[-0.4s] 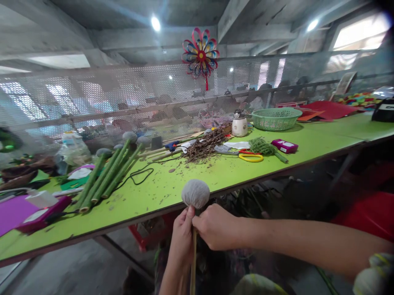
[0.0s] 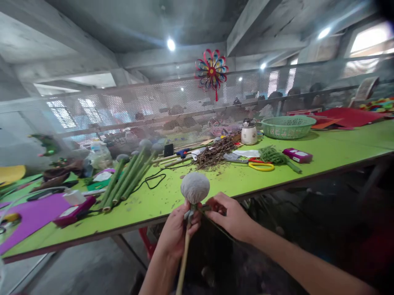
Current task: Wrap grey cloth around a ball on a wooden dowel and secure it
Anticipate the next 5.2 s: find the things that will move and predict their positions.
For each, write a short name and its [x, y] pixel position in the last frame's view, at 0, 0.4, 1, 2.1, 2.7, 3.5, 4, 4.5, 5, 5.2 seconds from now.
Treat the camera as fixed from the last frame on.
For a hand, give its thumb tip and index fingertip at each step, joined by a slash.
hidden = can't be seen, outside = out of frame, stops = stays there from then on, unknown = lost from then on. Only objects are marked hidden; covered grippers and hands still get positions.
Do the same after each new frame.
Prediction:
wooden dowel with grey cloth-covered ball: [195, 190] [203, 188] [195, 183] [188, 187] [191, 192] [198, 191] [197, 189] [194, 179] [199, 180] [202, 179]
thin green string: [204, 210] [216, 223] [215, 221] [188, 216] [207, 229] [196, 217] [197, 213] [207, 208] [223, 205] [220, 199]
left hand: [193, 201]/[200, 210] [200, 198]/[205, 210] [194, 197]/[194, 203] [188, 203]/[192, 208] [191, 206]/[191, 216] [198, 205]/[199, 208] [200, 203]/[201, 204] [199, 194]/[198, 198] [201, 194]/[200, 197] [205, 192]/[205, 197]
right hand: [207, 213]/[208, 209] [203, 205]/[200, 207] [201, 198]/[203, 201] [192, 213]/[197, 212] [205, 218]/[204, 219] [204, 224]/[207, 227] [205, 229]/[203, 232] [208, 196]/[208, 199] [219, 197]/[219, 207] [215, 193]/[213, 196]

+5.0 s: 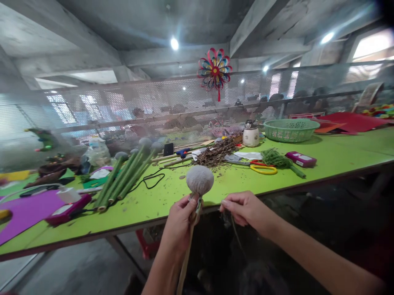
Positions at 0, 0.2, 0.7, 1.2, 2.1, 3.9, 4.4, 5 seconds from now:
wooden dowel with grey cloth-covered ball: [200, 182] [202, 181] [200, 185] [198, 190] [195, 191] [226, 227] [223, 215] [235, 249]
thin green string: [224, 210] [221, 203] [203, 208] hidden hidden [208, 238] [224, 236] [213, 261]
left hand: [201, 197]/[200, 200] [206, 196]/[205, 200] [206, 203]/[205, 198] [202, 205]/[205, 203] [198, 207]/[200, 206] [204, 246]/[213, 230] [203, 232]/[211, 217] [217, 275]/[226, 255]
right hand: [221, 201]/[220, 211] [217, 197]/[214, 199] [204, 199]/[203, 201] [200, 209]/[199, 215] [200, 222]/[196, 210] [231, 233]/[242, 247] [244, 253]/[245, 266] [235, 257]/[243, 265]

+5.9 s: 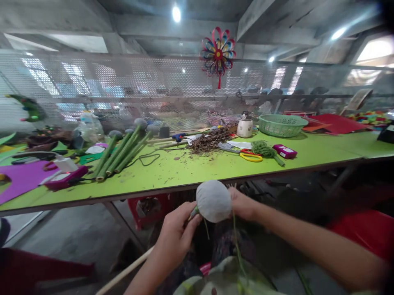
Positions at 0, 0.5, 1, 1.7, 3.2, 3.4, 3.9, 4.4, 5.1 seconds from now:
wooden dowel with grey cloth-covered ball: [213, 202] [212, 198] [210, 205] [199, 193] [207, 189] [205, 187] [224, 201] [223, 208] [215, 202]
thin green string: [197, 211] [204, 209] [195, 213] [188, 206] [203, 206] [205, 201] [213, 207] [207, 217] [206, 216]
left hand: [201, 217]/[207, 208] [200, 211]/[203, 205] [199, 219]/[205, 210] [191, 204]/[196, 198] [202, 202]/[205, 198] [199, 199]/[200, 192] [210, 212]/[211, 208] [209, 223]/[211, 212] [209, 216]/[211, 211]
right hand: [215, 207]/[221, 214] [228, 219]/[227, 226] [215, 212]/[220, 223] [242, 214]/[241, 211] [215, 209]/[213, 220] [214, 205]/[213, 217] [231, 192]/[233, 199] unknown

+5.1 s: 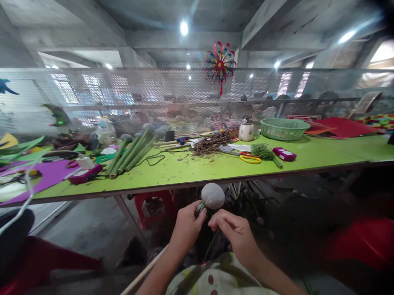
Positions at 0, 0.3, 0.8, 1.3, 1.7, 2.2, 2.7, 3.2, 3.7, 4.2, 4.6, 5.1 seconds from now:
wooden dowel with grey cloth-covered ball: [212, 197] [213, 199] [206, 200] [209, 205] [207, 202] [213, 194] [215, 196] [224, 217] [210, 204] [209, 202] [204, 199] [206, 199]
thin green string: [203, 208] [206, 210] [200, 208] [196, 215] [208, 223] [208, 211] [207, 206] [210, 218] [206, 219] [203, 218] [206, 215] [208, 216]
left hand: [205, 210]/[208, 206] [206, 210]/[209, 206] [199, 212]/[202, 209] [197, 218]/[198, 208] [197, 216]/[200, 209] [203, 208]/[204, 200] [204, 211]/[207, 207] [208, 224]/[212, 218] [201, 213]/[203, 210] [200, 214]/[201, 211] [200, 211]/[199, 215] [201, 211]/[198, 218]
right hand: [218, 218]/[213, 231] [216, 212]/[216, 227] [216, 201]/[219, 215] [215, 213]/[219, 225] [219, 239]/[219, 250] [221, 223]/[216, 234] [218, 209]/[220, 222] [219, 197]/[225, 204] [224, 233]/[228, 246] [214, 218]/[216, 229] [222, 222]/[217, 233] [226, 203]/[227, 215]

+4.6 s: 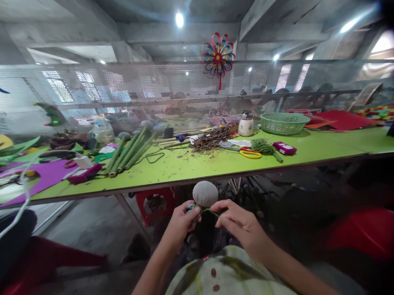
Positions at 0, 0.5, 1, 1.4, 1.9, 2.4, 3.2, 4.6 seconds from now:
wooden dowel with grey cloth-covered ball: [205, 195] [209, 196] [212, 195] [213, 195] [228, 216] [216, 206] [213, 202] [207, 197]
thin green string: [207, 211] [210, 212] [206, 207] [205, 206] [211, 220] [210, 220] [209, 220] [202, 213]
left hand: [202, 208]/[201, 211] [203, 207]/[200, 215] [205, 207]/[206, 203] [203, 209]/[205, 206] [210, 225]/[212, 216] [203, 217]/[205, 209] [208, 213]/[207, 215] [206, 211]/[203, 218]
right hand: [224, 218]/[219, 229] [228, 199]/[228, 211] [215, 205]/[217, 220] [212, 205]/[215, 219] [216, 195]/[221, 203] [221, 232]/[227, 240] [219, 229]/[223, 244] [218, 216]/[219, 228]

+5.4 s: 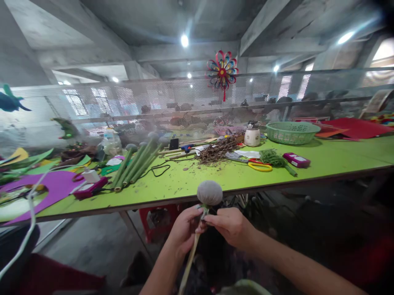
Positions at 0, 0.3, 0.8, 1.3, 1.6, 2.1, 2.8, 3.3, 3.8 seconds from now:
wooden dowel with grey cloth-covered ball: [209, 195] [206, 173] [215, 167] [219, 159] stops
thin green string: [204, 211] [208, 192] [212, 176] [215, 169] [217, 168] [220, 170] stops
left hand: [205, 211]/[204, 214] [208, 193]/[209, 195] [214, 176]/[213, 180] [217, 168]/[218, 168] [219, 163]/[220, 164] [219, 167]/[221, 170] stops
right hand: [214, 223]/[205, 221] [210, 184]/[209, 189] [210, 161]/[213, 164] [214, 159]/[217, 163] [215, 155]/[217, 160] [218, 155]/[217, 158] [224, 146]/[221, 140] [223, 165]/[222, 168] [225, 170]/[224, 170]

